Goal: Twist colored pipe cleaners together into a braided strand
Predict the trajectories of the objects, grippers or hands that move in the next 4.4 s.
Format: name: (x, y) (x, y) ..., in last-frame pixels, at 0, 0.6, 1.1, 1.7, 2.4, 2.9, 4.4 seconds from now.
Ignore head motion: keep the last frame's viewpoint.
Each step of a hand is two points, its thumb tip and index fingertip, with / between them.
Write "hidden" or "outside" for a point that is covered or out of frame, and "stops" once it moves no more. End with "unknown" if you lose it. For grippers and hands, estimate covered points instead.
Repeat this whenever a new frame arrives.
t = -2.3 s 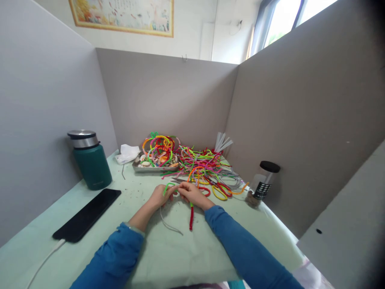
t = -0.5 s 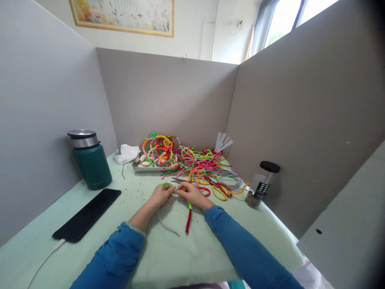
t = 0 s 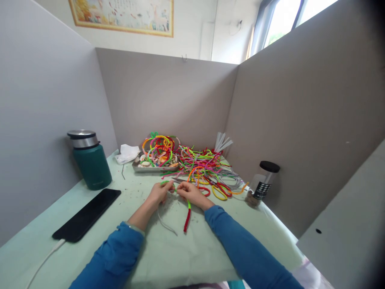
left hand: (174, 180)/(174, 189) (177, 188)/(176, 189) (176, 191)/(176, 190) (175, 190)/(176, 189) (175, 190)/(175, 191) (176, 190)/(174, 194) (178, 189)/(176, 196)

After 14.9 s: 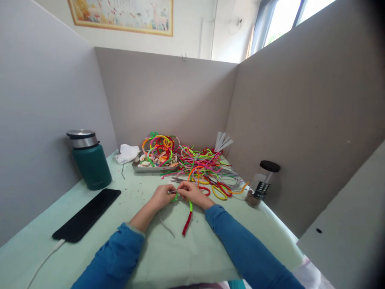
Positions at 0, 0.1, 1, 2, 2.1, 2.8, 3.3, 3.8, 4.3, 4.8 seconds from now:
left hand: (175, 195)/(176, 195) (175, 195)/(177, 195) (179, 191)/(178, 193) (177, 189)/(173, 195) (177, 188)/(173, 195) (177, 188)/(173, 194) (177, 185)/(172, 191) (176, 183)/(175, 189) (178, 188)/(178, 188) (176, 188)/(177, 189)

